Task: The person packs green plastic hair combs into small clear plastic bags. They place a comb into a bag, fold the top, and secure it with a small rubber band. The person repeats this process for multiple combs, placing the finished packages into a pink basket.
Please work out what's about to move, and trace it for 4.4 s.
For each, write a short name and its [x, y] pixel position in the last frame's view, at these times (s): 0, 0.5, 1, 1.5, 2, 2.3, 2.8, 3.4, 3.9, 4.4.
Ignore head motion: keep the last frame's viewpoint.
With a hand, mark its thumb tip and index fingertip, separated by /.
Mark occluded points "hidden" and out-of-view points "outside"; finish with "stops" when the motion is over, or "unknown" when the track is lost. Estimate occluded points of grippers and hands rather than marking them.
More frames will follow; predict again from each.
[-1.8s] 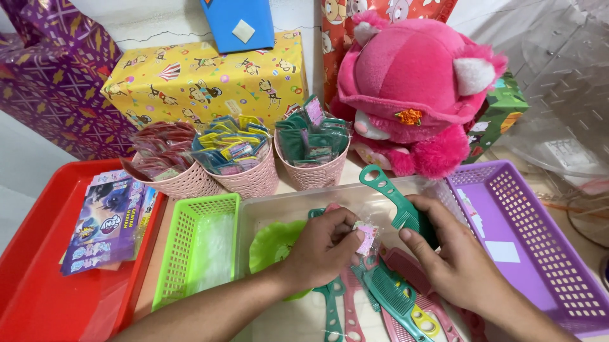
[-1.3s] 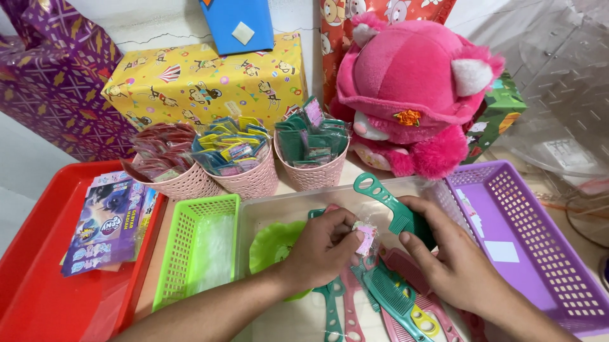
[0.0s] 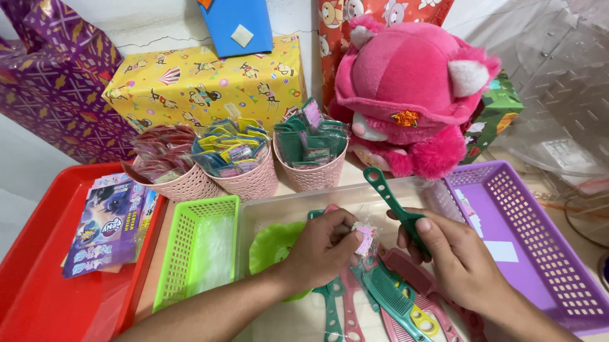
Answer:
green plastic comb: [400, 212] [400, 213] [397, 215] [396, 217] [398, 218] [397, 216] [399, 211] [404, 211] [447, 195] [451, 190]
right hand: [421, 220]/[402, 249] [400, 235]/[391, 203] [393, 244]/[395, 208] [394, 245]/[398, 211] [397, 244]/[401, 213] [394, 244]/[399, 212] [397, 241]/[391, 206] [417, 218]/[408, 234] [428, 209]/[441, 215] [439, 204]/[451, 206]

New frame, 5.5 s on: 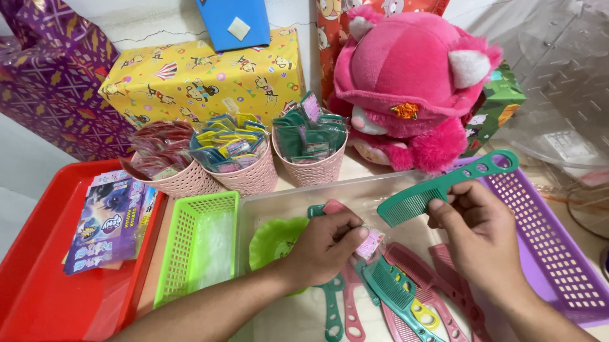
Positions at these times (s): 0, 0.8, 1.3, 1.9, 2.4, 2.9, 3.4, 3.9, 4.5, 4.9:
green plastic comb: [443, 185] [424, 192] [422, 193] [417, 194] [402, 202] [401, 203] [397, 206] [399, 207] [386, 219] [383, 221]
clear plastic bag with pink label: [368, 248] [368, 248] [369, 247] [369, 248] [369, 250] [369, 254] [368, 255] [367, 261] stops
left hand: [366, 231]/[363, 244] [368, 233]/[367, 243] [370, 240]/[366, 244] [371, 239]/[371, 242] [372, 239]/[366, 247] [373, 242]/[367, 250] [375, 245]/[368, 247] [377, 252]/[373, 247] stops
right hand: [434, 202]/[442, 203] [417, 211]/[427, 206] [414, 212]/[424, 208] [411, 212]/[422, 204] [402, 222]/[410, 212] [414, 212]/[445, 158] [400, 227]/[437, 157] [409, 217]/[443, 159] [412, 215]/[425, 172] [406, 219]/[416, 173]

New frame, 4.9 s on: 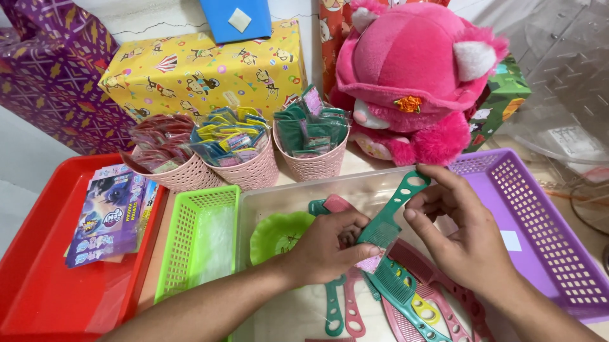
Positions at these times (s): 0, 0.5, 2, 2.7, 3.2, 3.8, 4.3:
green plastic comb: [385, 217] [375, 236] [386, 250] [382, 260] [385, 259] [376, 251] [371, 261]
clear plastic bag with pink label: [368, 257] [365, 259] [390, 246] [387, 257] [387, 256] [376, 245] [372, 256]
left hand: [379, 249]/[373, 243] [376, 243]/[378, 234] [380, 210]/[383, 209] [377, 206]/[383, 218] [377, 204]/[373, 211] [378, 209]/[379, 212] [382, 214]/[382, 221]
right hand: [409, 214]/[420, 168] [401, 225]/[402, 189] [407, 208]/[409, 210] [400, 214]/[395, 210] [397, 218]/[390, 213] [404, 210]/[412, 186] [388, 221]/[392, 212]

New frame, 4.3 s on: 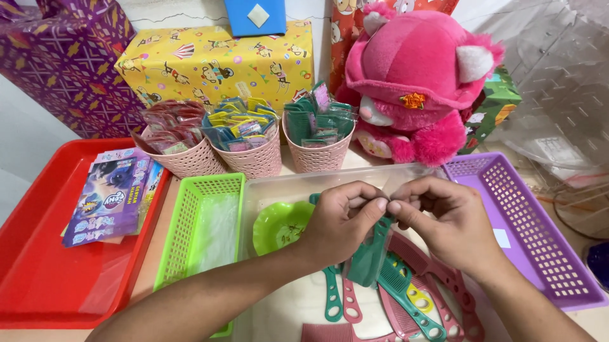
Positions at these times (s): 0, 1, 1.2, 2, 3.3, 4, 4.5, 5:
green plastic comb: [373, 246] [371, 254] [372, 254] [370, 258] [362, 259] [357, 268] [359, 271] [363, 264]
clear plastic bag with pink label: [374, 242] [373, 251] [374, 251] [372, 255] [364, 257] [360, 266] [361, 270] [365, 263]
left hand: [385, 202]/[385, 209] [393, 211]/[391, 216] [395, 211]/[392, 217] [396, 217]/[392, 222] [391, 216]/[391, 223] [400, 229]/[392, 237] [403, 234]/[398, 239] [405, 230]/[405, 229]
right hand: [390, 209]/[394, 201] [405, 193]/[406, 197] [411, 190]/[409, 197] [405, 193]/[407, 199] [413, 234]/[392, 215] [410, 241]/[395, 227] [421, 243]/[393, 212] [424, 232]/[423, 225]

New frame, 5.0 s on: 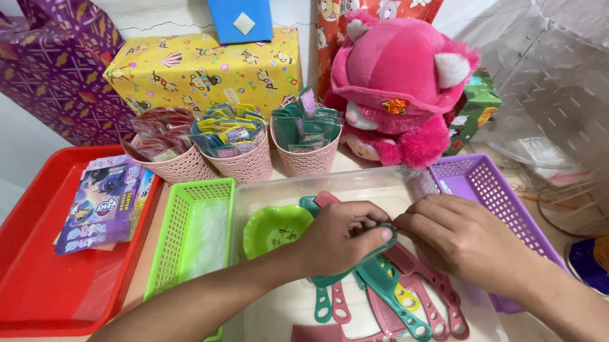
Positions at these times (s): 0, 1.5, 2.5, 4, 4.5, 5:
green plastic comb: [349, 266] [347, 231] [332, 250] [345, 266] [340, 261] [332, 266]
clear plastic bag with pink label: [351, 265] [352, 232] [336, 249] [349, 265] [343, 261] [334, 266]
left hand: [389, 232]/[390, 231] [375, 243]/[369, 224] [376, 243]/[366, 233] [380, 238]/[371, 232] [379, 233]/[383, 229] [373, 232]/[370, 237]
right hand: [407, 234]/[406, 228] [401, 231]/[408, 240] [392, 235]/[383, 231] [390, 233]/[395, 232] [383, 225]/[391, 234] [371, 221]/[397, 230]

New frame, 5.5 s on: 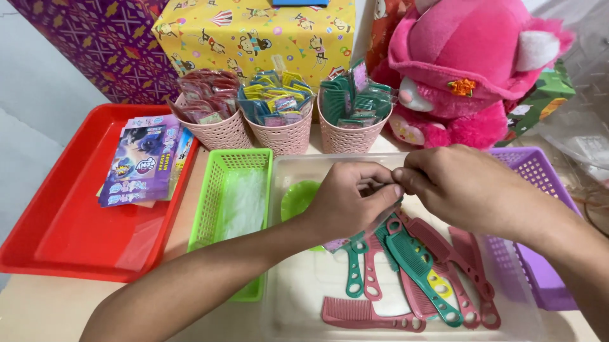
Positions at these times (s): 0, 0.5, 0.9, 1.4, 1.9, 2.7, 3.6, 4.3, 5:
green plastic comb: [361, 229] [306, 206] [302, 213] stops
clear plastic bag with pink label: [363, 229] [308, 203] [305, 209] [304, 210] stops
left hand: [401, 188]/[395, 199] [332, 154]/[331, 161] [312, 161]/[319, 159] [317, 160]/[323, 157] stops
right hand: [398, 177]/[422, 196] [359, 139]/[356, 171] [324, 202]/[331, 200] [328, 208]/[332, 206] [320, 205]/[324, 200] [321, 203]/[319, 200] [327, 206]/[322, 202] [319, 210]/[326, 209] [325, 226]/[327, 220]

